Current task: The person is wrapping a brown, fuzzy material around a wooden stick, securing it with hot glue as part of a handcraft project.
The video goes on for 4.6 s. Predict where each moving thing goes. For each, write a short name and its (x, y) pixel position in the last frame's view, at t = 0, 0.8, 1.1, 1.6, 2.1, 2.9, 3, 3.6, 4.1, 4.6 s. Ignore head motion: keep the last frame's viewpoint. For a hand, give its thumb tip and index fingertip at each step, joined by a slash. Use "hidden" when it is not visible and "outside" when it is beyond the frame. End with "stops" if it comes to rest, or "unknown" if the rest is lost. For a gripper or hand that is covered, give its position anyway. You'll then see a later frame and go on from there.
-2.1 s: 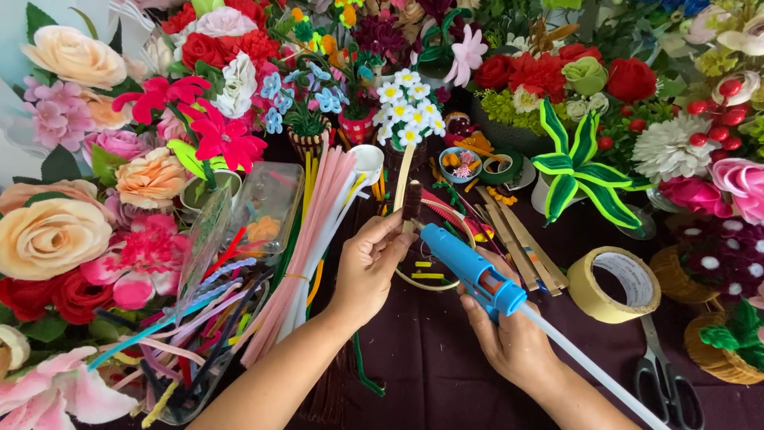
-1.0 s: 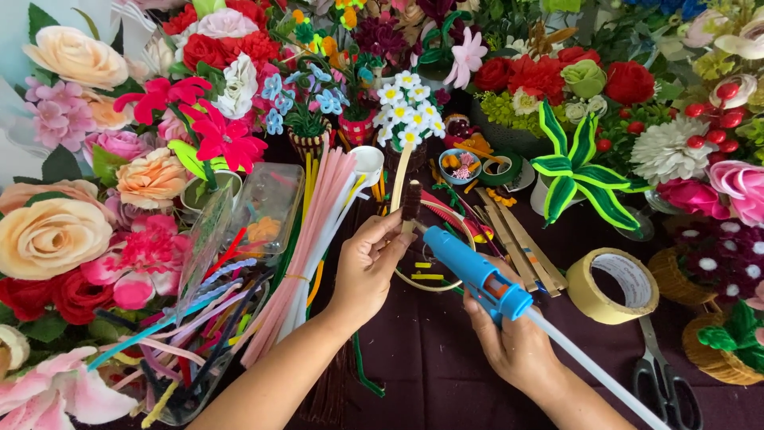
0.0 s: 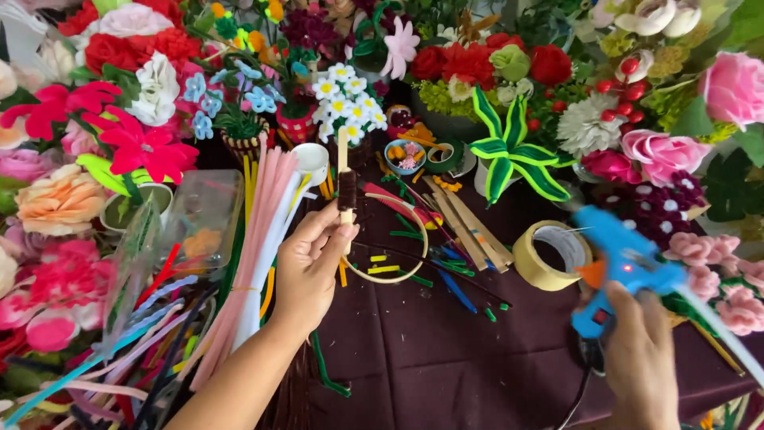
blue hot glue gun: (621, 257) (548, 253) stops
curved wooden strip with brown wrapping: (346, 209) (322, 194) (297, 187) (306, 189) (318, 196) (328, 202) (328, 202) (328, 210) stops
brown pipe cleaner: (439, 268) (439, 268) (446, 273) (458, 270) (345, 205) (343, 209) (342, 210) (340, 213) (436, 260) (437, 262)
left hand: (347, 232)/(344, 201) (325, 217)/(322, 186) (304, 206)/(296, 174) (312, 210)/(303, 178) (324, 214)/(319, 177) (330, 219)/(327, 184) (330, 220)/(328, 185) (322, 220)/(328, 198) (323, 224)/(326, 210) (327, 227)/(325, 211)
right hand: (619, 310)/(604, 292) (530, 257)/(519, 242) (341, 236)/(339, 222) (369, 188)/(365, 179) (340, 200)/(337, 197) (336, 198)/(334, 201) (337, 198)/(334, 201) (343, 206)/(336, 210) (337, 219)/(332, 227) (336, 222)/(329, 230)

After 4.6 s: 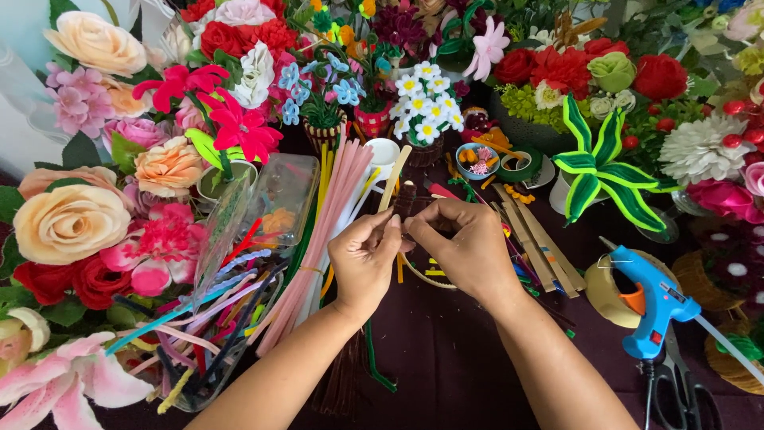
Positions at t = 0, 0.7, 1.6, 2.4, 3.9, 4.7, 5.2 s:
curved wooden strip with brown wrapping: (402, 213) (398, 216) (438, 288) (445, 263) (440, 237) stops
brown pipe cleaner: (513, 277) (412, 220) (437, 258) (427, 205) (452, 211) (461, 193) (461, 195)
left hand: (397, 224)/(397, 208) (393, 219)/(395, 203) (433, 281)/(448, 296) (424, 281)/(457, 246) (434, 252)/(442, 217) (430, 258)/(448, 230) (429, 254)/(447, 227)
right hand: (411, 221)/(404, 228) (408, 220)/(400, 221) (448, 275)/(434, 287) (470, 221)/(448, 222) (451, 234)/(451, 220) (458, 235)/(456, 233) (451, 237)/(451, 234)

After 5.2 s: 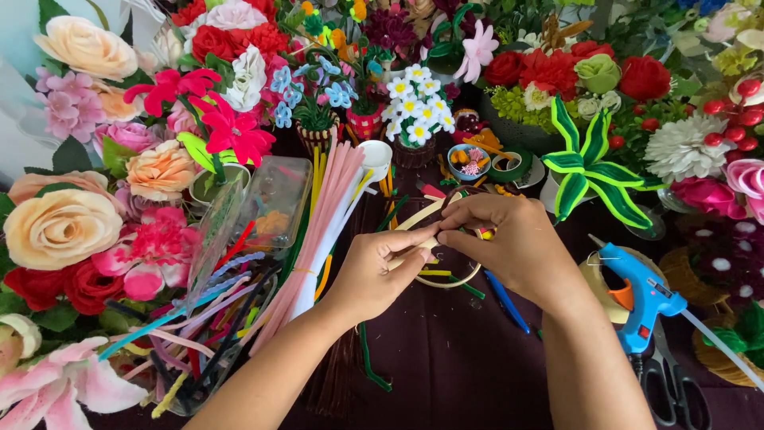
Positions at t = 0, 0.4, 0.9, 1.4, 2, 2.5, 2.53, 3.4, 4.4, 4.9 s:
curved wooden strip with brown wrapping: (433, 241) (436, 247) (431, 254) (425, 261) (422, 264) (421, 266) (421, 266) (429, 261) stops
brown pipe cleaner: (452, 195) (456, 194) (478, 202) (499, 206) (505, 207) (492, 202) (492, 202) (498, 201) (494, 200) (491, 199)
left hand: (422, 253)/(439, 227) (425, 258)/(445, 233) (407, 228)/(421, 237) (405, 223)/(413, 245) (399, 219)/(406, 245) (387, 215)/(398, 244) (387, 214)/(397, 246) (373, 207)/(385, 237) (389, 205)/(400, 221) (385, 211)/(386, 206)
right hand: (443, 236)/(442, 233) (443, 240)/(441, 231) (441, 247)/(431, 243) (435, 255)/(426, 254) (432, 256)/(427, 261) (429, 260)/(426, 261) (428, 260)/(425, 261) (441, 256)/(432, 258) (440, 245)/(432, 251) (441, 249)/(435, 254)

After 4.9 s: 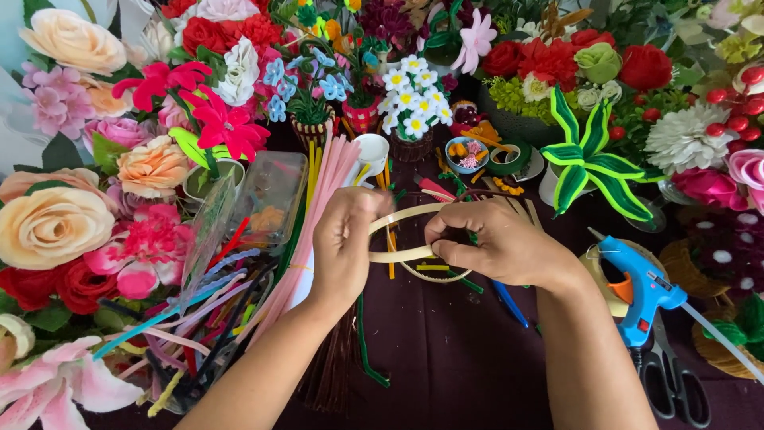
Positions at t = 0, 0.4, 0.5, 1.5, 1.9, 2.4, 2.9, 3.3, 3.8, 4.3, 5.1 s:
curved wooden strip with brown wrapping: (427, 251) (428, 240) (428, 238) (426, 261) (426, 254) (397, 206) stops
brown pipe cleaner: (487, 192) (481, 190) (481, 191) (433, 238) (576, 178) (410, 209) (412, 215) (407, 215) (405, 205) stops
left hand: (380, 206)/(380, 201) (420, 233)/(419, 253) (423, 235)/(421, 254) (415, 261)/(417, 280) (429, 253)/(416, 273) (389, 213)/(395, 222) (387, 217)/(397, 232) (391, 211)/(392, 233) (393, 212)/(401, 229) (391, 212)/(401, 210) (395, 217)/(401, 210)
right hand: (437, 244)/(430, 249) (440, 237)/(433, 238) (439, 234)/(433, 236) (435, 236)/(427, 236) (444, 237)/(440, 233) (420, 219)/(415, 209) (416, 220)/(404, 218) (415, 223)/(411, 200) (410, 210)/(411, 188) (406, 206)/(410, 191) (402, 203)/(415, 189)

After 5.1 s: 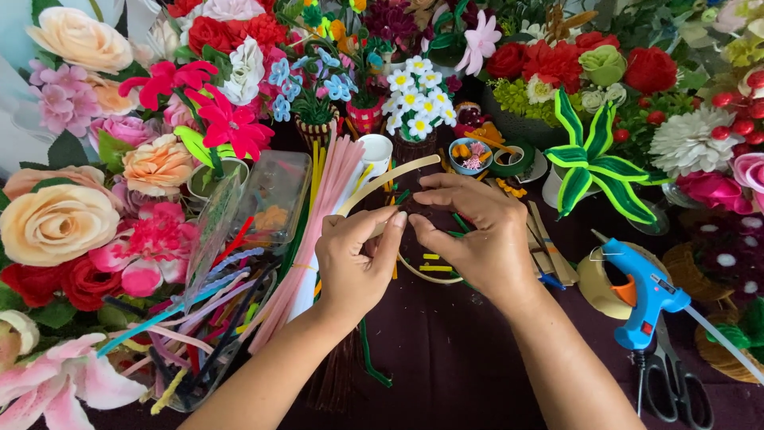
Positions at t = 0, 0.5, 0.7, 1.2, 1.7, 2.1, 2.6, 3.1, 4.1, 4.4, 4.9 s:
brown pipe cleaner: (413, 209) (417, 214) (414, 206) (511, 247) (512, 247) (512, 246) (513, 245) (512, 246) (514, 247) (519, 249) (408, 222)
left hand: (399, 218)/(405, 211) (402, 221)/(413, 217) (400, 214)/(410, 210) (393, 208)/(401, 199) (394, 211)/(402, 202) (398, 211)/(405, 202) (398, 215)/(406, 211) (378, 207)/(395, 221) (390, 212)/(393, 216) stops
right hand: (406, 204)/(420, 190) (421, 222)/(425, 204) (415, 214)/(420, 189) (403, 214)/(406, 210) (402, 211)/(413, 212) (404, 213)/(417, 213) (405, 214)/(420, 214) (402, 205)/(405, 201) (399, 217)/(400, 219) (400, 226)/(401, 229) (405, 234)/(402, 237)

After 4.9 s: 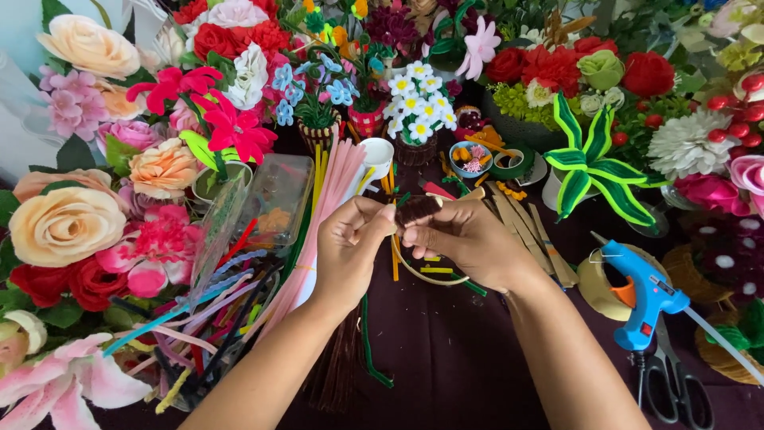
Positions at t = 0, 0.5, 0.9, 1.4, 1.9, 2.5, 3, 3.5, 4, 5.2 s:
curved wooden strip with brown wrapping: (399, 217) (420, 254) (420, 253) (397, 203) (404, 216) (425, 271) (421, 259) (405, 224) (398, 210) (417, 251)
brown pipe cleaner: (408, 223) (425, 240) (573, 246) (530, 244) (417, 217) (427, 260) (562, 254) (544, 250) (412, 215) (543, 237)
left hand: (392, 213)/(398, 223) (407, 258)/(409, 259) (409, 258)/(414, 257) (391, 207)/(396, 224) (399, 215)/(409, 230) (427, 271)/(413, 285) (415, 261)/(400, 280) (397, 227)/(402, 247) (391, 213)/(407, 231) (407, 251)/(413, 269)
right hand: (406, 235)/(403, 238) (426, 233)/(419, 247) (428, 229)/(424, 230) (416, 207)/(409, 207) (418, 222)/(411, 225) (427, 258)/(421, 271) (427, 237)/(426, 246) (420, 224)/(417, 222) (414, 217)/(406, 215) (423, 233)/(416, 233)

